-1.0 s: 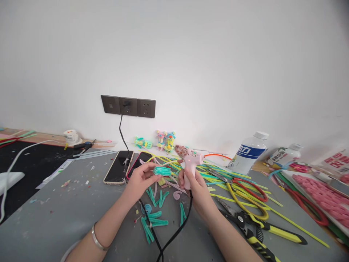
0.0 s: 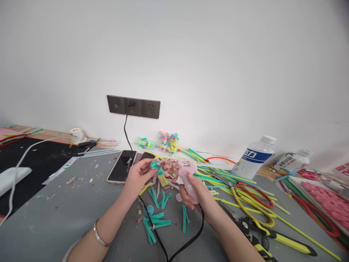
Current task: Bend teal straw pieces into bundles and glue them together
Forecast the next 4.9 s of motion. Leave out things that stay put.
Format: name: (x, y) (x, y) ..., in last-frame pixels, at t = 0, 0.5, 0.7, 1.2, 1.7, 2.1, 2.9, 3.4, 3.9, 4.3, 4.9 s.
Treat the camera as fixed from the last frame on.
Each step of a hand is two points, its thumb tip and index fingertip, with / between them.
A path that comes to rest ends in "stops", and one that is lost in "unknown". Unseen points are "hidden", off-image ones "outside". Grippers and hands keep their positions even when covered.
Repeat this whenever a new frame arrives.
pink hot glue gun: (184, 170) (192, 166) (193, 165) (193, 165) (194, 165) (195, 164) (198, 163) (204, 165) (197, 169) (197, 171) (198, 171)
teal straw bundle: (156, 165) (156, 163) (154, 163) (155, 167) (158, 168) (158, 167) (165, 174) (158, 166) (162, 171) (163, 174) (164, 176)
left hand: (159, 169)/(157, 162) (156, 166)/(154, 161) (155, 167)/(153, 160) (160, 170)/(156, 164) (161, 171)/(158, 165) (160, 170)/(160, 164) (165, 178)/(165, 171) (160, 170)/(156, 161) (164, 175)/(160, 164) (165, 179)/(162, 171) (165, 181)/(163, 172)
right hand: (188, 172)/(177, 186) (196, 166)/(180, 176) (196, 166)/(182, 175) (196, 165)/(183, 176) (196, 166)/(183, 175) (193, 167)/(182, 169) (192, 167)/(180, 168) (205, 165)/(193, 174) (197, 172)/(187, 183) (198, 174)/(190, 188) (198, 176)/(193, 190)

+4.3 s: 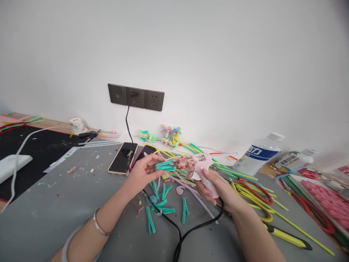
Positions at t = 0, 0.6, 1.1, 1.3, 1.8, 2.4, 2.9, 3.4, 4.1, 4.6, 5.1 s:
pink hot glue gun: (200, 164) (201, 165) (202, 165) (202, 165) (204, 164) (208, 163) (207, 164) (208, 164) (196, 169) stops
right hand: (201, 168)/(192, 181) (201, 169)/(194, 183) (201, 169)/(196, 184) (202, 169)/(196, 183) (204, 168)/(195, 180) (210, 168)/(198, 178) (209, 170)/(197, 180) (210, 170)/(196, 179) (196, 174)/(204, 196) (194, 175)/(195, 192) (195, 175)/(204, 197)

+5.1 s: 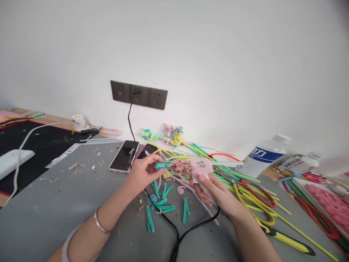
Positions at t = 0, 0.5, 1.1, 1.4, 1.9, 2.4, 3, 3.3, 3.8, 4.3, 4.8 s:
pink hot glue gun: (198, 170) (200, 168) (204, 166) (205, 167) (196, 171) (192, 172) (196, 171) (198, 170) (201, 169) (204, 167) (206, 165)
right hand: (197, 175)/(206, 197) (199, 174)/(200, 191) (204, 170)/(201, 184) (206, 174)/(211, 196) (196, 178)/(201, 199) (191, 178)/(202, 200) (196, 177)/(199, 198) (198, 176)/(206, 197) (200, 175)/(208, 198) (202, 173)/(209, 196) (204, 170)/(209, 190)

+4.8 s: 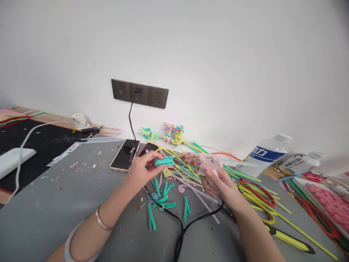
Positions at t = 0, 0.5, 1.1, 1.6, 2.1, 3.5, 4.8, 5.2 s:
pink hot glue gun: (207, 164) (201, 167) (206, 165) (228, 156) (76, 152) (78, 178) stops
folded teal straw piece: (162, 200) (162, 200) (162, 200) (162, 200) (162, 200) hidden (181, 167) (181, 166)
right hand: (205, 169)/(210, 188) (200, 173)/(206, 194) (205, 170)/(206, 192) (230, 162)/(220, 161) (81, 177)/(110, 138) (161, 198)/(158, 203) (187, 166)/(186, 167) (187, 167)/(185, 166)

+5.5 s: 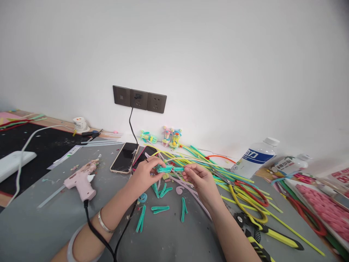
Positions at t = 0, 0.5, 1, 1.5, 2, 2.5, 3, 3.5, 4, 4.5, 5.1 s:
teal straw bundle: (165, 170) (165, 169) (169, 173) (168, 174) (168, 174) stops
left hand: (161, 172)/(165, 170) (165, 171)/(164, 167) (170, 176)/(170, 170) (171, 178)/(171, 171) (171, 178)/(170, 172) (170, 178)/(170, 172) (170, 180)/(171, 174) (172, 182)/(171, 174) (173, 183)/(171, 175) (172, 183)/(171, 174) (170, 178)/(172, 171)
right hand: (184, 168)/(184, 169) (184, 168)/(184, 172) (178, 171)/(180, 175) (175, 173)/(176, 176) (175, 174)/(176, 178) (180, 171)/(180, 172) (175, 175)/(174, 166) stops

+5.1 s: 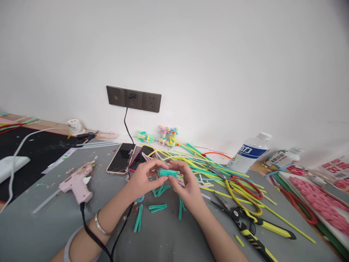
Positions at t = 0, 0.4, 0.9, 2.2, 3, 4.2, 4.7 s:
left hand: (166, 177)/(168, 170) (164, 173)/(166, 167) (163, 173)/(163, 170) (163, 177)/(159, 174) (164, 177)/(158, 174) (166, 177)/(161, 173) (166, 177)/(167, 171)
right hand: (170, 175)/(170, 164) (173, 175)/(172, 167) (173, 176)/(174, 177) (173, 178)/(173, 180) (173, 179)/(174, 180) (174, 177)/(176, 177) (175, 177)/(176, 176)

